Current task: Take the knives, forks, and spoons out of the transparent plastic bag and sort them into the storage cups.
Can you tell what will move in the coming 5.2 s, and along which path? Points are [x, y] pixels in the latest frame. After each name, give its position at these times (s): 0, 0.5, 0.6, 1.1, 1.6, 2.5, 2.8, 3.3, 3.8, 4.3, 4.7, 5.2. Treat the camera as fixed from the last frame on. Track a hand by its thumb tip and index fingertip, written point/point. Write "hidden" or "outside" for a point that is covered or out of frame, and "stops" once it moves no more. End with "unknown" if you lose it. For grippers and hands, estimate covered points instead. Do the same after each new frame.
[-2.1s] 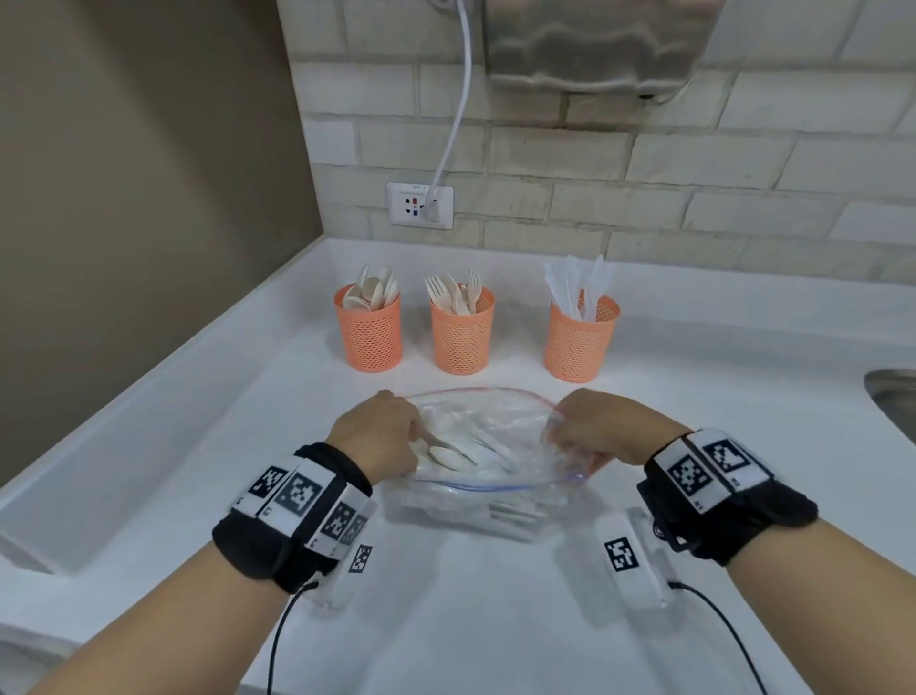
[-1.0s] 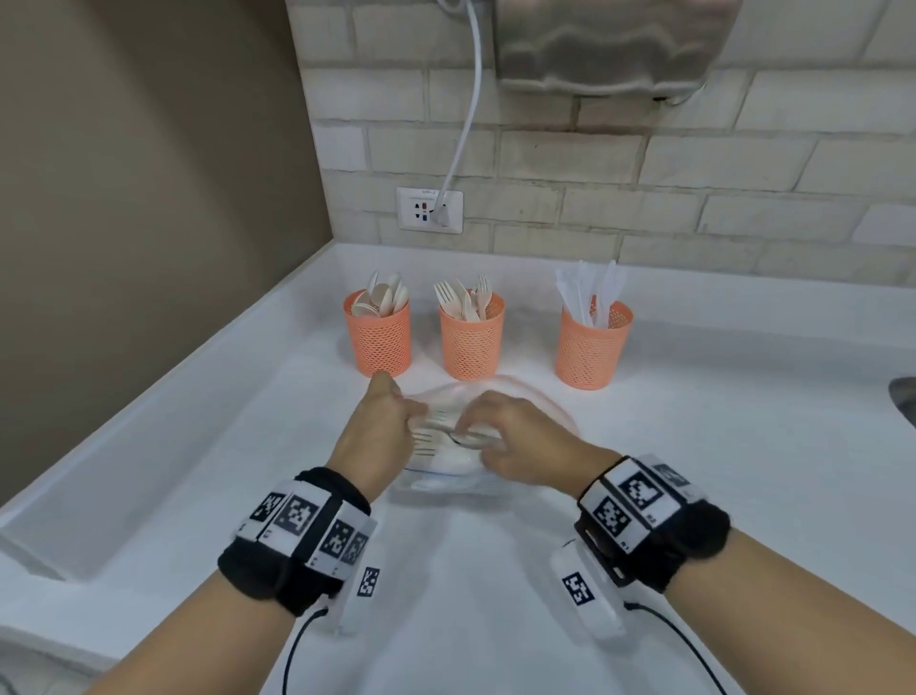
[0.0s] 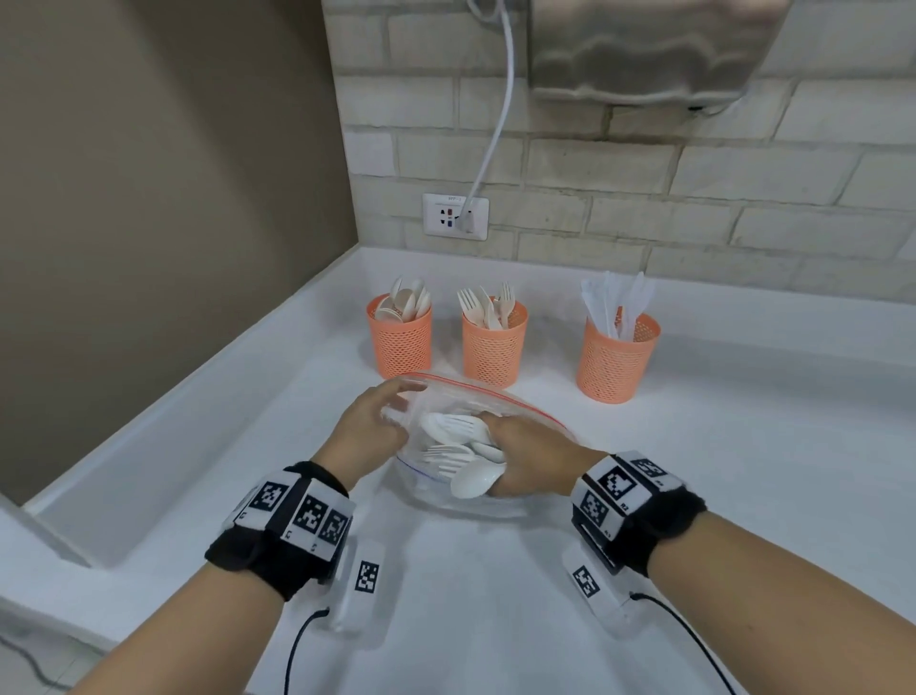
clear zip bag: [472, 444] [487, 475] [499, 486] [511, 495] [518, 495] stops
bunch of white plastic cutlery: [461, 451] [499, 394] [544, 379] [583, 388] [530, 373] [478, 353] [471, 346] [469, 348] [474, 355] [485, 355] [497, 350] [495, 343]
white plastic knife: hidden hidden hidden hidden hidden hidden hidden hidden [491, 323] [533, 345] [597, 282] [609, 313]
left hand: [398, 431]/[428, 388] [513, 449]/[498, 356] [530, 498]/[520, 376] [509, 417]/[518, 412] [560, 423]/[567, 405] [510, 344]/[525, 343] [460, 314]/[514, 329] [482, 340]/[518, 338] [503, 361]/[519, 357] [520, 356]/[523, 343] [526, 354]/[527, 343] [527, 360]/[534, 339]
right hand: [466, 485]/[472, 452] [491, 438]/[480, 397] [511, 418]/[507, 383] [550, 388]/[549, 365] [500, 374]/[502, 367] [505, 349]/[495, 347] [474, 378]/[478, 343] [484, 364]/[489, 357] [508, 363]/[507, 356] [523, 356]/[506, 364] [584, 295]/[571, 306] [616, 304]/[612, 320]

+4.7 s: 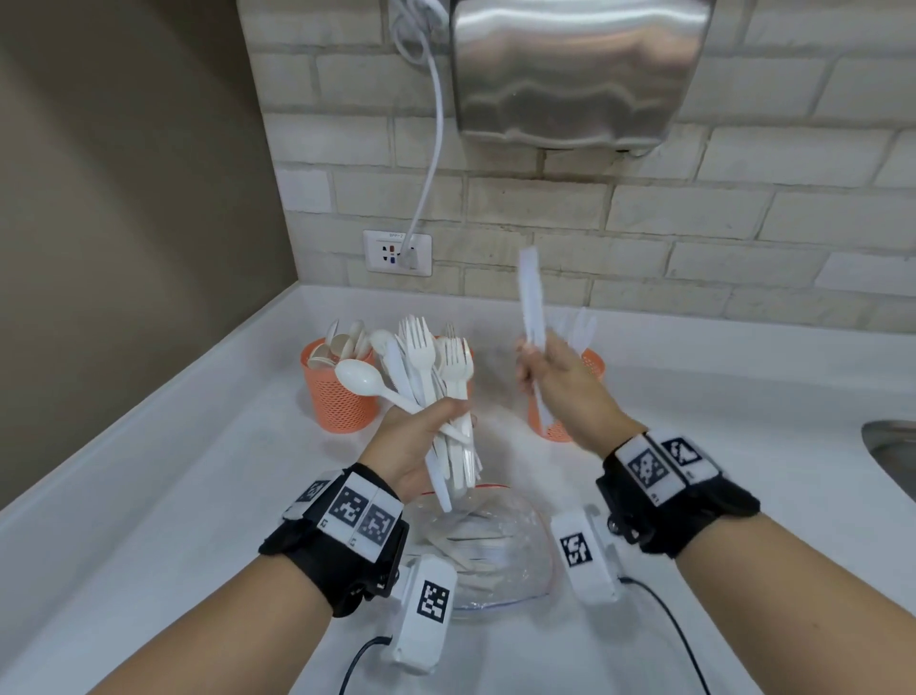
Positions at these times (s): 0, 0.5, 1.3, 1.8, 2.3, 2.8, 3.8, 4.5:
bunch of white plastic cutlery: [437, 401] [433, 395] [418, 398] [414, 402] [404, 397] [398, 380] [413, 381] [411, 376]
white plastic knife: [535, 327] [554, 351] hidden hidden hidden hidden hidden hidden
white plastic knife: hidden hidden hidden [476, 266] [435, 343] [428, 341] [573, 335] hidden
left hand: [467, 404]/[467, 392] [468, 411]/[474, 388] [478, 429]/[475, 401] [456, 427]/[456, 411] [456, 415]/[455, 383] [453, 396]/[454, 365] [457, 403]/[460, 390] [452, 383]/[463, 375]
right hand: [523, 340]/[512, 351] [561, 341]/[557, 358] [444, 362]/[440, 368] [461, 254]/[461, 263] [429, 379]/[431, 372] [398, 382]/[415, 376] [566, 335]/[554, 339] [454, 346]/[463, 372]

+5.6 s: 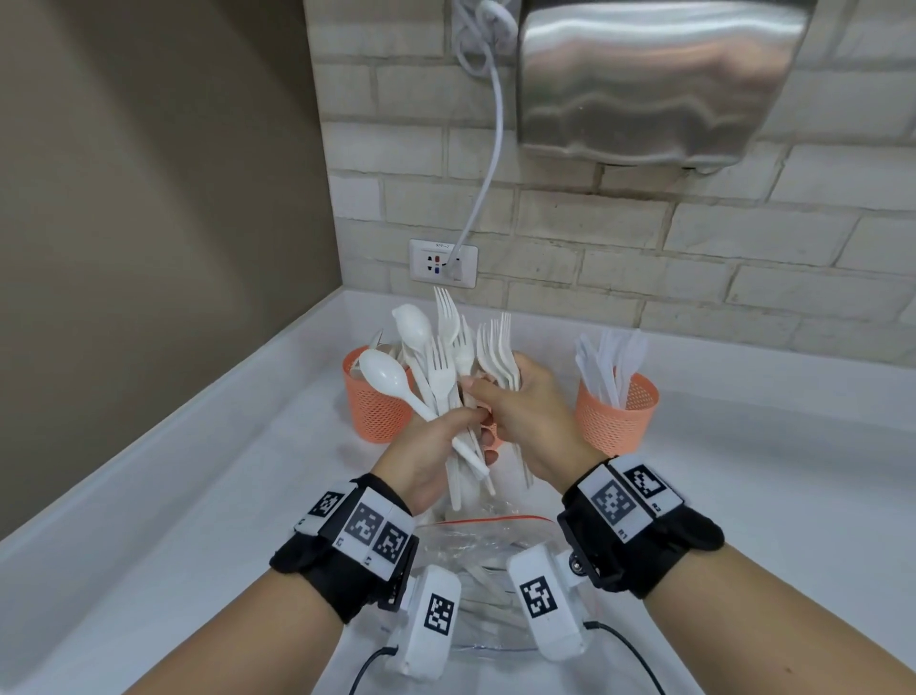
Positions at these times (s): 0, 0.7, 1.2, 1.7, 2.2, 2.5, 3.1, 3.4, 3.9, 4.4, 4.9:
bunch of white plastic cutlery: [434, 390] [434, 384] [423, 387] [415, 391] [438, 396] [446, 394] [469, 386] [459, 401] [442, 358] stops
bunch of white plastic forks: [501, 373] [489, 370] [488, 363] [519, 338] [468, 330] [504, 327] [552, 271] [622, 263] [672, 263] [717, 244] [627, 333]
white plastic knife: hidden hidden hidden hidden hidden [440, 332] [496, 311] [534, 323] [622, 334] [632, 312] [601, 369]
left hand: [487, 411]/[499, 400] [480, 419]/[492, 408] [459, 376]/[488, 401] [450, 388]/[466, 400] [482, 418]/[474, 403] [475, 409]/[474, 412] [491, 406]/[497, 422] [479, 410]/[482, 427] [457, 343]/[477, 355] stops
right hand: [459, 380]/[470, 372] [436, 383]/[445, 378] [465, 364]/[456, 381] [504, 324]/[487, 348] [435, 359]/[453, 341] [473, 337]/[477, 347] [507, 276]/[516, 284] [579, 267]/[586, 273] [652, 288]/[651, 291] [691, 268]/[692, 261] [634, 360]/[637, 350]

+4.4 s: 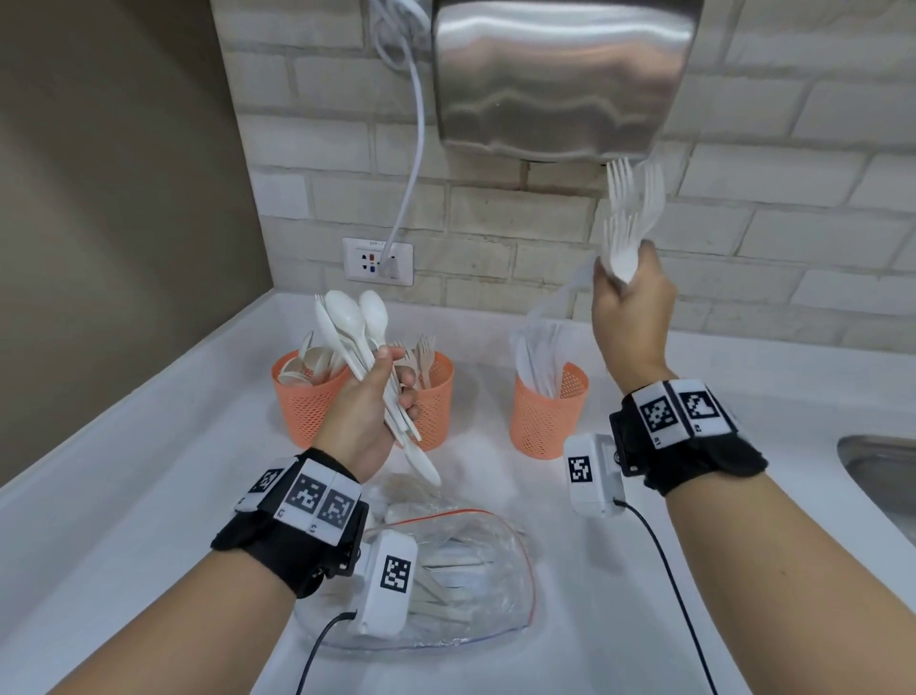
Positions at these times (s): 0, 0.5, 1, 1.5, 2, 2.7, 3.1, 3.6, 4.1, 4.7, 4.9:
bunch of white plastic cutlery: [372, 365] [369, 361] [306, 359] [296, 370] [246, 367] [310, 389] [332, 404] [301, 404] [316, 385] [351, 306] [343, 314]
bunch of white plastic forks: [627, 236] [555, 324] [455, 284] [408, 365] hidden hidden hidden hidden hidden hidden hidden
white plastic knife: [555, 304] [534, 360] hidden hidden hidden hidden hidden hidden hidden hidden hidden
white plastic spoon: [415, 456] [416, 455] [361, 453] [351, 456] [341, 433] [325, 395] [357, 428] [323, 413] hidden hidden hidden
white plastic fork: hidden hidden hidden hidden hidden [303, 332] [356, 328] [425, 366] hidden hidden hidden
left hand: [388, 344]/[405, 353] [385, 341]/[406, 349] [325, 343]/[349, 346] [325, 357]/[335, 360] [274, 345]/[278, 340] [345, 397]/[348, 408] [355, 430]/[355, 445] [325, 417]/[342, 403] [347, 425]/[363, 398] [319, 384]/[296, 317] [326, 359]/[324, 338]
right hand: [605, 260]/[607, 254] [562, 351]/[565, 340] [427, 279]/[428, 284] [421, 328]/[414, 322] [371, 435]/[356, 439] [356, 338]/[343, 335] [357, 290]/[345, 302] [451, 313]/[443, 320] [283, 375]/[289, 377] [333, 284]/[361, 263] [329, 284]/[355, 267]

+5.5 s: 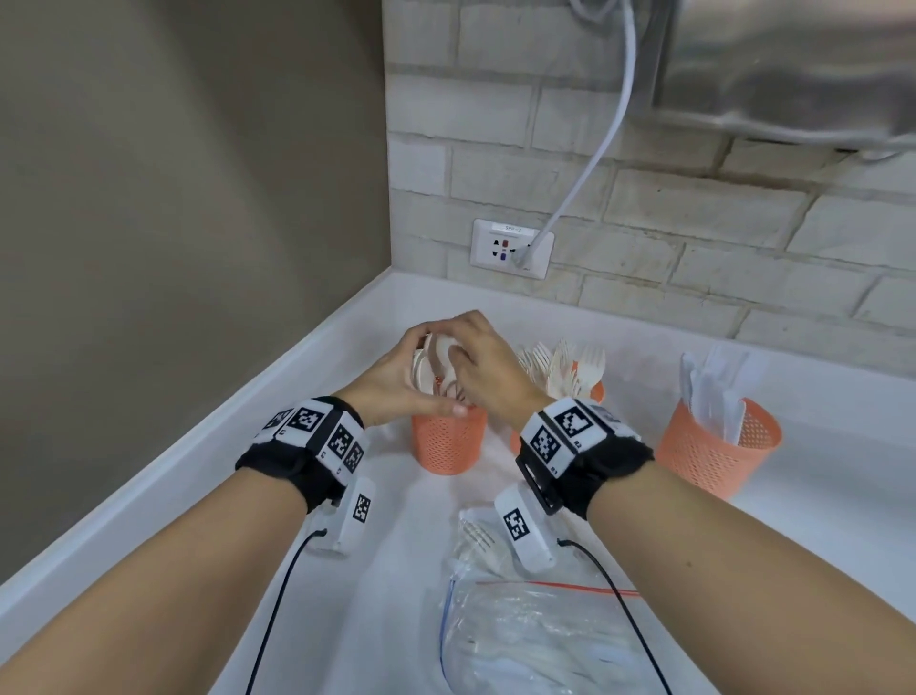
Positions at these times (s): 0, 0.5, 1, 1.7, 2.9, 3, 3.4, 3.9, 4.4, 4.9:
clear zip bag: [541, 623] [568, 674] [599, 621] [558, 583] [583, 651] [595, 640] [584, 621] [602, 607] stops
bunch of white plastic cutlery: [441, 370] [459, 384] hidden hidden hidden hidden hidden hidden hidden hidden
bunch of white plastic cutlery: hidden [567, 672] [555, 572] [526, 576] [619, 554] [642, 540] [728, 531] [664, 520] [616, 500] [549, 457]
white plastic knives: hidden hidden hidden hidden hidden hidden hidden hidden [630, 465] [654, 463]
left hand: [467, 411]/[444, 324] [521, 648]/[513, 589] [531, 534]/[552, 502] [467, 569]/[494, 479] [591, 639]/[555, 493] outside/[580, 515] [571, 689]/[559, 541] [732, 505]/[697, 484] [685, 512]/[679, 470] [589, 424]/[586, 433]
right hand: [458, 349]/[431, 326] [542, 579]/[538, 610] [578, 617]/[589, 551] [548, 616]/[540, 566] [592, 585]/[576, 514] [596, 557]/[596, 510] [672, 504]/[673, 459] [653, 425]/[587, 457] [639, 438]/[628, 460] [671, 522]/[664, 536]

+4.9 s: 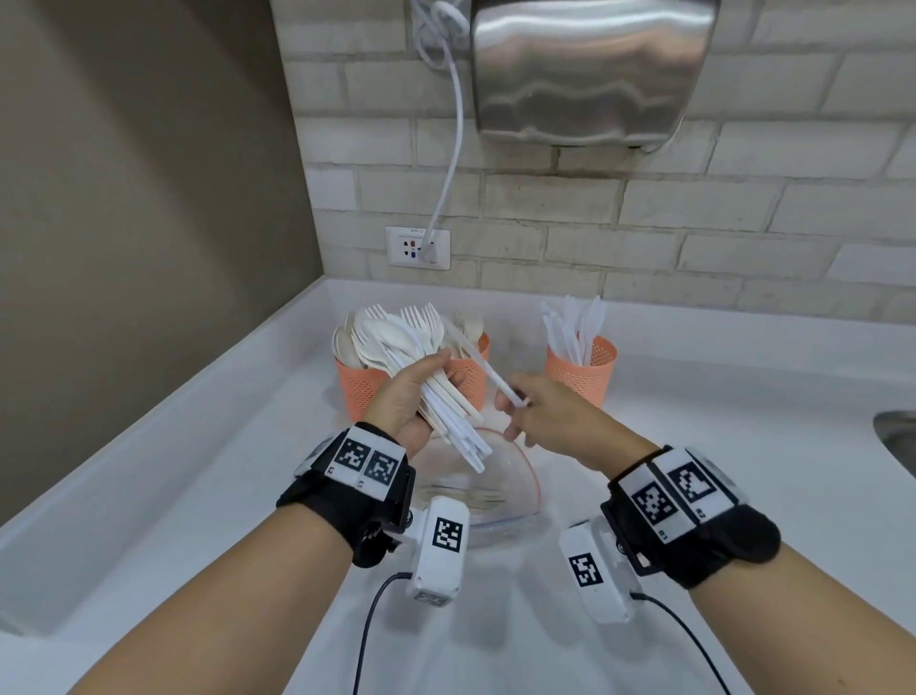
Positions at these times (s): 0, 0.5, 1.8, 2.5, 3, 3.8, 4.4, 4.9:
bunch of white plastic cutlery: [422, 375] [420, 374] [404, 363] [481, 357] [493, 363] [490, 367] [493, 375] [492, 366]
white plastic knives: [487, 365] [466, 382] [559, 418] [588, 329] hidden hidden hidden hidden
white plastic knife: hidden hidden hidden hidden [513, 371] [496, 293] [547, 223] [623, 274]
white plastic knife: hidden hidden hidden hidden hidden [479, 315] [517, 270] [599, 311]
left hand: [454, 354]/[450, 359] [451, 360]/[459, 365] [440, 353]/[431, 347] [512, 350]/[512, 345] [509, 367]/[525, 353] [530, 372]/[531, 362] [529, 386]/[528, 377] [529, 376]/[529, 365]
right hand: [507, 406]/[493, 408] [468, 418]/[465, 398] [550, 435]/[560, 450] [570, 310]/[570, 321] [553, 307]/[556, 305] [490, 313]/[492, 326] [531, 219]/[518, 226] [605, 284]/[594, 286]

